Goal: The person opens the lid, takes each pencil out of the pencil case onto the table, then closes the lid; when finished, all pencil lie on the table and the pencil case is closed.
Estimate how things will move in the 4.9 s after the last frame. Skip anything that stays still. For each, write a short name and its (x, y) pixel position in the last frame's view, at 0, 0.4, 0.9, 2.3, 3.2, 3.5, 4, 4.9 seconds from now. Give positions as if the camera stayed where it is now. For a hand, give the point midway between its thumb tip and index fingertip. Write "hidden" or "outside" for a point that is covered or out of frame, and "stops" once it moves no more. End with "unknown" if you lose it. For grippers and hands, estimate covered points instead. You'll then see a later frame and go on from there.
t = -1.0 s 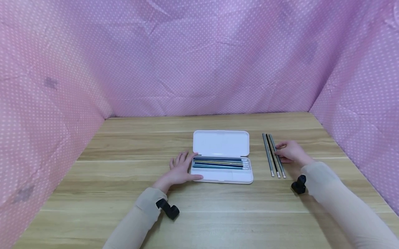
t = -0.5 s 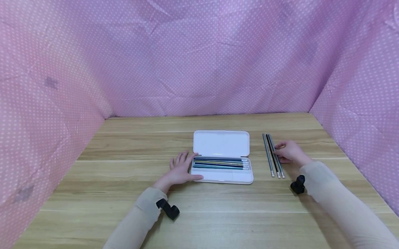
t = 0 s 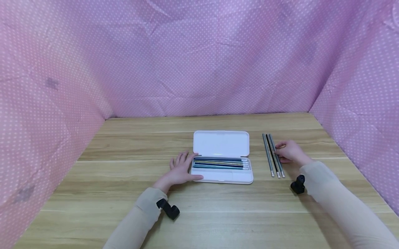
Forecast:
right hand: (276, 151) (275, 146) (264, 142) (220, 161) (221, 166) (220, 167) (220, 166) (220, 163)

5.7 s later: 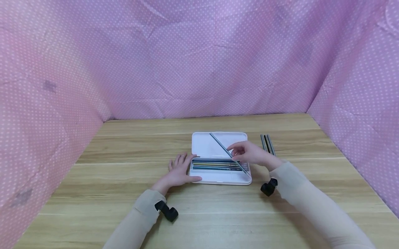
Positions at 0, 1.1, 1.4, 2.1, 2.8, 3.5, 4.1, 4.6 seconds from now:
teal striped pencil: (229, 154) (266, 150) (276, 149) (283, 155) (281, 157) (279, 157) stops
right hand: (229, 156) (265, 151) (273, 150) (282, 153) (281, 155) (279, 155) (279, 155) (279, 152)

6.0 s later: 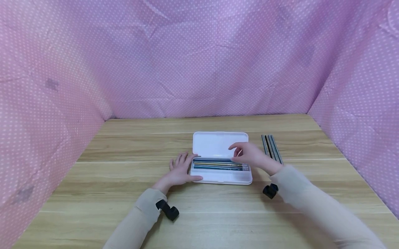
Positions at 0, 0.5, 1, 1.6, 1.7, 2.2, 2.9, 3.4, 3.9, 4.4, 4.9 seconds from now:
navy and silver striped pencil: hidden hidden hidden hidden hidden (217, 165) (219, 161) (222, 151) (229, 151) (244, 154) (268, 156)
right hand: (230, 156) (221, 160) (221, 165) (220, 166) (220, 166) (220, 167) (219, 164) (220, 154) (228, 151) (243, 153) (266, 156)

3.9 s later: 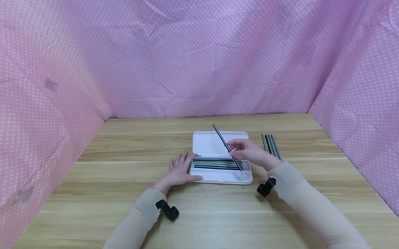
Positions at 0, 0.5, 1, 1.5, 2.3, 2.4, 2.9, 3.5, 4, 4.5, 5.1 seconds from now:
navy and silver striped pencil: (229, 150) (243, 153) (272, 156) (281, 156) (289, 156) (288, 156) (284, 155) stops
right hand: (227, 150) (243, 152) (266, 155) unknown

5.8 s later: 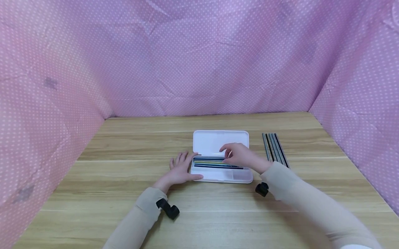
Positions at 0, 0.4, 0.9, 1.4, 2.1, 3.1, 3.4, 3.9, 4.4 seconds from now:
dark blue pencil: (221, 167) (221, 167) (221, 167) (219, 167) (219, 162) (221, 152) (224, 149) (231, 152) (245, 157)
right hand: (220, 158) (216, 162) (218, 165) (218, 165) (217, 163) (218, 153) (221, 149) (228, 151) (241, 153)

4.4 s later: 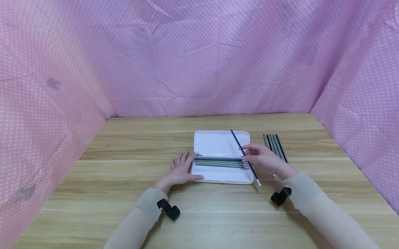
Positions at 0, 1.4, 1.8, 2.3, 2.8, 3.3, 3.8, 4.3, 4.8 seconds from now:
dark blue pencil: (246, 158) (293, 157) (294, 157) (293, 157) (292, 157) (290, 156) (289, 156) (292, 158) (292, 158)
right hand: (242, 154) (289, 154) (293, 153) (292, 154) (291, 154) (289, 153) (288, 153) (289, 148) (271, 149)

